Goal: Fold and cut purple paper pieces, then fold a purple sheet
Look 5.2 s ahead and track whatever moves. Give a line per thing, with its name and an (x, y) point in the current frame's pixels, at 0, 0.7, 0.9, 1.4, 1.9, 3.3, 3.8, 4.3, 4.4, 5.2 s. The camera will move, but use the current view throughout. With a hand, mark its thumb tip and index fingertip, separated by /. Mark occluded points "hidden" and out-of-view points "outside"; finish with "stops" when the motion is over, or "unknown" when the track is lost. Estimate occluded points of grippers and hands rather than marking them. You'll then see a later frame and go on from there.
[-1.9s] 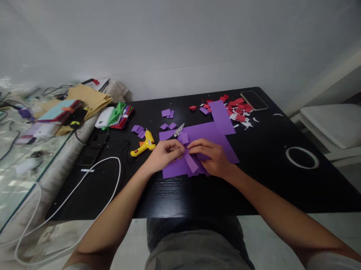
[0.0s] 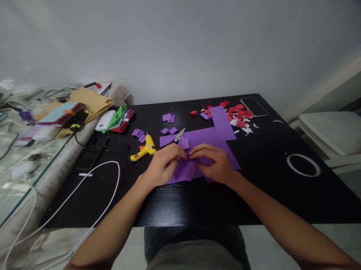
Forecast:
creased purple paper piece: (185, 169) (182, 161) (182, 160) (186, 170) (185, 173) (192, 171) (192, 173) (193, 172) (192, 173) (200, 167)
left hand: (180, 158)/(187, 161) (187, 155)/(184, 149) (186, 157)/(183, 146) (183, 156)/(185, 153) (182, 159)/(190, 161) (183, 163)/(189, 160) (183, 161)/(189, 159) (184, 162)/(188, 159) (183, 162)/(188, 159) (186, 161)/(189, 154)
right hand: (195, 159)/(190, 160) (195, 159)/(186, 153) (196, 155)/(187, 152) (189, 157)/(191, 153) (188, 161)/(188, 153) (188, 164)/(187, 155) (188, 161)/(188, 154) (190, 163)/(188, 155) (189, 164)/(188, 156) (191, 157)/(189, 150)

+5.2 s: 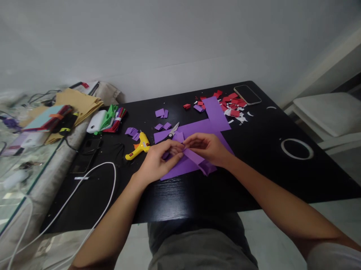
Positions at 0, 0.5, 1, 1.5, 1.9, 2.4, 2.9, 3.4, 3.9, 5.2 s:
creased purple paper piece: (196, 160) (196, 160) (193, 156) (185, 152) (188, 153) (183, 154) (192, 158) (190, 164) (189, 163) (185, 163)
left hand: (181, 155)/(184, 149) (181, 152)/(182, 151) (179, 152)/(180, 151) (182, 160)/(178, 164) (185, 163)/(182, 170) (182, 163)/(181, 157) (181, 148)/(182, 151) (185, 148)/(183, 151) stops
right hand: (185, 151)/(184, 144) (185, 150)/(184, 146) (188, 146)/(185, 145) (193, 141)/(188, 142) (192, 142)/(187, 141) (190, 144)/(187, 144) (190, 143)/(186, 147) (188, 148)/(183, 151) stops

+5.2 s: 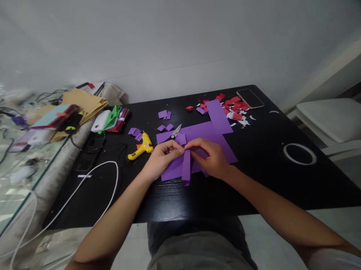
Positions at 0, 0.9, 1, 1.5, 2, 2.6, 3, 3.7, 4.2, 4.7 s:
creased purple paper piece: (187, 165) (187, 164) (183, 164) (186, 157) (187, 157) (184, 145) (184, 144) (184, 146) stops
left hand: (186, 150)/(183, 153) (180, 158)/(191, 150) (179, 156)/(189, 152) (173, 157)/(181, 152) (178, 157)/(182, 154) (185, 151)/(177, 148) (182, 145)/(176, 143) (172, 147)/(181, 148) (184, 146)/(180, 148) (186, 147)/(181, 153)
right hand: (189, 150)/(185, 149) (186, 151)/(187, 143) (186, 150)/(187, 145) (192, 155)/(186, 152) (191, 154)/(187, 151) (186, 153)/(191, 144) (187, 148)/(192, 140) (189, 139)/(188, 148) (186, 148)/(187, 146) (184, 148)/(187, 150)

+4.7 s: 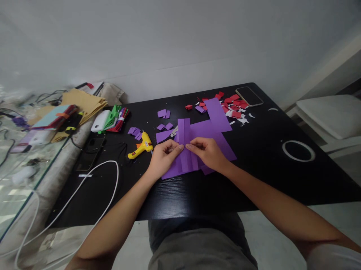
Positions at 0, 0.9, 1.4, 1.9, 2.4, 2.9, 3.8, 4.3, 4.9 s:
creased purple paper piece: (186, 146) (187, 146) (184, 145) (184, 145) (188, 143) (187, 143) (188, 147) (185, 144) (184, 156)
right hand: (183, 146)/(187, 149) (184, 147)/(189, 149) (185, 143)/(192, 151) (184, 144)/(189, 149) (186, 144)/(190, 146) (185, 144)/(189, 146) (181, 149)/(193, 154) (183, 145)/(186, 150) (189, 142)/(185, 134)

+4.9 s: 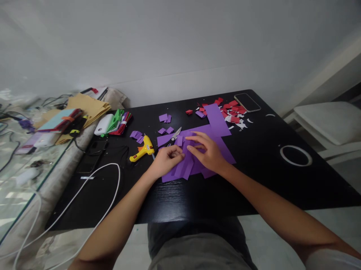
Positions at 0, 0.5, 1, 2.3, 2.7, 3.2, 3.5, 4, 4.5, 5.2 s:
creased purple paper piece: (184, 160) (185, 160) (181, 161) (182, 153) (184, 153) (187, 153) (187, 153) (187, 151) (183, 146) (184, 149)
left hand: (186, 156)/(182, 157) (186, 155)/(186, 153) (183, 154)/(184, 150) (179, 149)/(182, 146) (179, 149)/(182, 145) (182, 154)/(183, 148) (183, 154)/(184, 148) (181, 153)/(185, 150) (181, 151)/(181, 148) (184, 152)/(183, 152)
right hand: (189, 145)/(186, 138) (192, 142)/(192, 143) (192, 146)/(196, 149) (193, 142)/(194, 135) (193, 140)/(199, 134) (189, 144)/(194, 140) (189, 147)/(192, 141) (191, 149)/(195, 137) (186, 150)/(190, 141) (186, 152)/(186, 152)

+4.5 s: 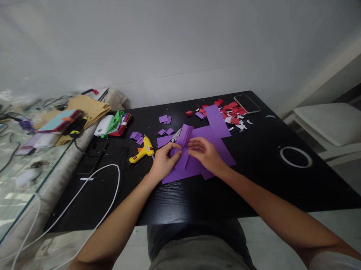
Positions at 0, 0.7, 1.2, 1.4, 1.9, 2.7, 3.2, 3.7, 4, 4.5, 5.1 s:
creased purple paper piece: (183, 147) (184, 150) (185, 151) (185, 152) (187, 152) (188, 151) (188, 151) (185, 147) (186, 149) (187, 149) (187, 153)
right hand: (186, 152)/(190, 142) (186, 153)/(186, 153) (187, 153)/(187, 153) (186, 154)/(188, 154) (186, 155)/(186, 152) (187, 154)/(187, 153) (187, 151)/(188, 148) (187, 151)/(189, 146) (187, 152)/(190, 147) (186, 150)/(189, 144) (185, 152)/(185, 147)

